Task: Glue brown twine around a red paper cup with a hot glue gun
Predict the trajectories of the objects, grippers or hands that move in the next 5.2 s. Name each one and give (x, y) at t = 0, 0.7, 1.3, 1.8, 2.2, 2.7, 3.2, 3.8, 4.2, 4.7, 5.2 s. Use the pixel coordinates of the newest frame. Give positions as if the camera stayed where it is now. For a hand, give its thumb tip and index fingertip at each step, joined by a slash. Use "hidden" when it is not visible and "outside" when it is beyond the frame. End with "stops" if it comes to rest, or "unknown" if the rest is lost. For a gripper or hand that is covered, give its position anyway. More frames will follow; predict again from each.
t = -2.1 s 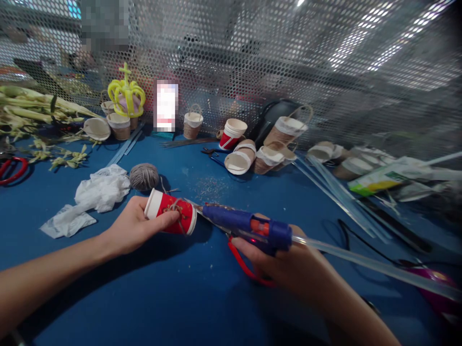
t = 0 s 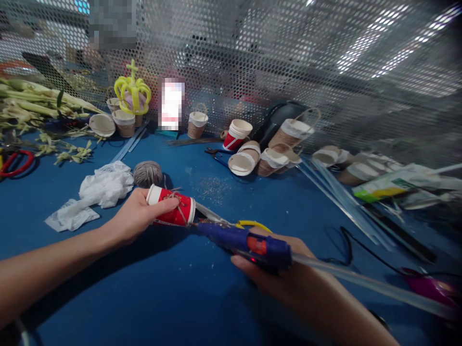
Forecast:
red paper cup with white rim: (172, 208) (171, 205) (177, 213) (188, 248) (187, 249) (184, 234) stops
blue hot glue gun: (247, 244) (259, 192) (251, 193) (264, 204) stops
strand of brown twine: (174, 199) (175, 197) (180, 207) (196, 236) (183, 229) (197, 207) (200, 200) (200, 196) (199, 199) (202, 196) (199, 200)
left hand: (181, 201)/(177, 207) (180, 201)/(178, 205) (183, 221)/(181, 231) (186, 270)/(192, 280) (195, 260)/(181, 275) (196, 232)/(187, 237) (194, 235)/(188, 234) (195, 237)/(188, 236) (193, 240)/(189, 237) stops
right hand: (236, 256)/(240, 257) (251, 196)/(257, 204) (254, 193)/(263, 206) (205, 207)/(174, 224) (195, 267)/(188, 246) (204, 222)/(210, 222) (211, 211)/(218, 213) (210, 204)/(216, 208) (208, 204)/(214, 208) (211, 206)/(218, 211) (207, 204)/(213, 209)

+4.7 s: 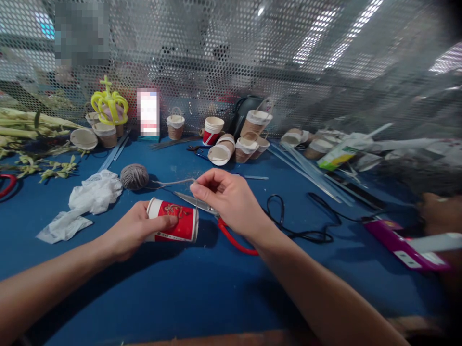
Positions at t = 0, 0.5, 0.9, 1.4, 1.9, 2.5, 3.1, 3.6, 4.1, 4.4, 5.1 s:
red paper cup with white rim: (173, 221) (172, 218) (171, 217) (169, 218) (160, 203) (160, 206) (162, 206) (163, 207) (169, 218) stops
strand of brown twine: (182, 181) (182, 187) (181, 188) (181, 190) (181, 193) (181, 196) (181, 198) (181, 199) (155, 194) (153, 191) (154, 189)
stack of twine-wrapped cups: (222, 150) (222, 150) (222, 150) (222, 150) (222, 150) (222, 150) (222, 150) (222, 150) (221, 151) (223, 152) (224, 136)
left hand: (181, 220)/(179, 222) (180, 220)/(179, 218) (179, 221)/(176, 219) (178, 215)/(175, 214) (161, 190)/(167, 191) (163, 192)/(168, 195) (162, 192)/(167, 193) (165, 192)/(172, 194) (180, 206)/(185, 214) stops
right hand: (190, 187)/(197, 191) (188, 189)/(195, 192) (187, 192)/(193, 195) (185, 191)/(190, 196) (187, 192)/(186, 198) (188, 198)/(185, 205) (187, 198)/(185, 204) (187, 201)/(186, 209) (218, 153)/(220, 143) (216, 145)/(218, 141) (229, 123)/(232, 122)

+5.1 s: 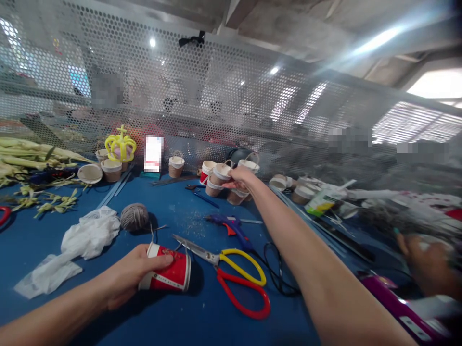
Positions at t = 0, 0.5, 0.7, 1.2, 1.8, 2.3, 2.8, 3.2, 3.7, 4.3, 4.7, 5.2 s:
red paper cup with white rim: (167, 269) (167, 269) (167, 270) (167, 270) (165, 262) (169, 251) (173, 259) (174, 261) (176, 263) (177, 275) (178, 278) (179, 282)
strand of brown twine: (153, 234) (152, 233) (152, 233) (152, 235) (152, 233) (192, 247) (195, 253) (195, 254) (199, 252) (191, 252) (184, 247) (186, 248)
left hand: (179, 255)/(181, 265) (179, 256)/(182, 265) (178, 256)/(182, 265) (179, 257)/(182, 267) (176, 251)/(180, 257) (172, 236)/(177, 238) (172, 245)/(179, 244) (178, 250)/(182, 248) (178, 284)/(181, 275) (179, 285)/(182, 279) (183, 284)/(186, 279) (182, 297)/(185, 292)
right hand: (222, 169)/(224, 167) (221, 178)/(225, 174) (219, 182)/(226, 175) (222, 180)/(231, 174) (228, 190)/(233, 187) (197, 263)/(194, 258) (200, 260)/(199, 264) (201, 266)/(199, 272) (211, 244)/(201, 250) (208, 243)/(187, 259) (200, 263)/(198, 257) (202, 261)/(202, 262)

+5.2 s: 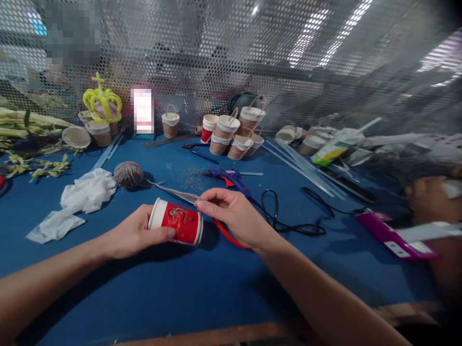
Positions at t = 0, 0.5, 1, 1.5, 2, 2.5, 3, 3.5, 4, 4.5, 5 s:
red paper cup with white rim: (176, 223) (177, 226) (177, 227) (177, 226) (177, 228) (181, 229) (180, 228) (178, 228) (178, 225) (170, 212) (174, 214)
strand of brown twine: (180, 194) (182, 196) (180, 205) (179, 213) (179, 226) (186, 195) (185, 195) (186, 199) (187, 201) (190, 199) (194, 202)
left hand: (179, 234)/(182, 231) (182, 230)/(185, 229) (180, 228)/(180, 228) (182, 226)/(184, 226) (184, 229)/(187, 232) (186, 231)/(186, 228) (184, 234)/(186, 228) (182, 238)/(185, 230) (181, 229)/(181, 224) (175, 209)/(178, 205) (179, 222)/(185, 210)
right hand: (197, 204)/(198, 206) (200, 203)/(201, 205) (202, 212)/(206, 217) (199, 227)/(205, 235) (194, 243)/(200, 250) (203, 200)/(207, 203) (201, 197)/(203, 201) (198, 201)/(201, 204) (199, 194)/(195, 201) (192, 210)/(197, 212) (192, 206)/(200, 213)

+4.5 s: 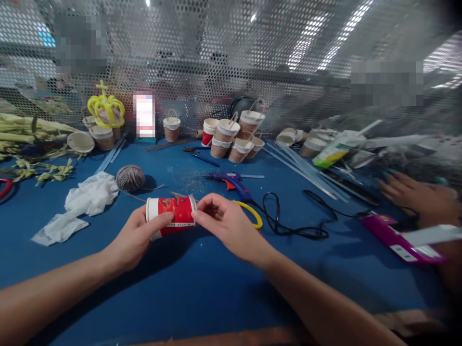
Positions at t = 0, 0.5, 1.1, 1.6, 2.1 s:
strand of brown twine: (191, 202) (195, 204) (193, 214) (172, 199) (177, 207)
left hand: (176, 212)/(180, 208) (181, 224)/(186, 213) (176, 201)/(186, 205) (182, 210)/(182, 213) (180, 207)/(178, 209)
right hand: (193, 213)/(198, 215) (193, 209)/(201, 216) (194, 215)/(201, 226) (185, 230)/(173, 209) (213, 186)/(212, 196)

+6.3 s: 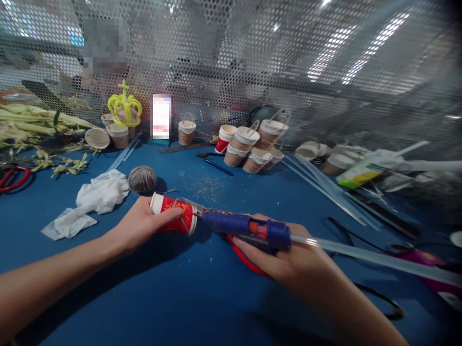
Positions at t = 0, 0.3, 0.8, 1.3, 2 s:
blue hot glue gun: (248, 229) (248, 227) (250, 229) (249, 233) (246, 238)
right hand: (262, 234)/(233, 239) (260, 232)/(237, 240) (261, 238)/(233, 238) (257, 240)/(231, 241) (263, 247)/(235, 255)

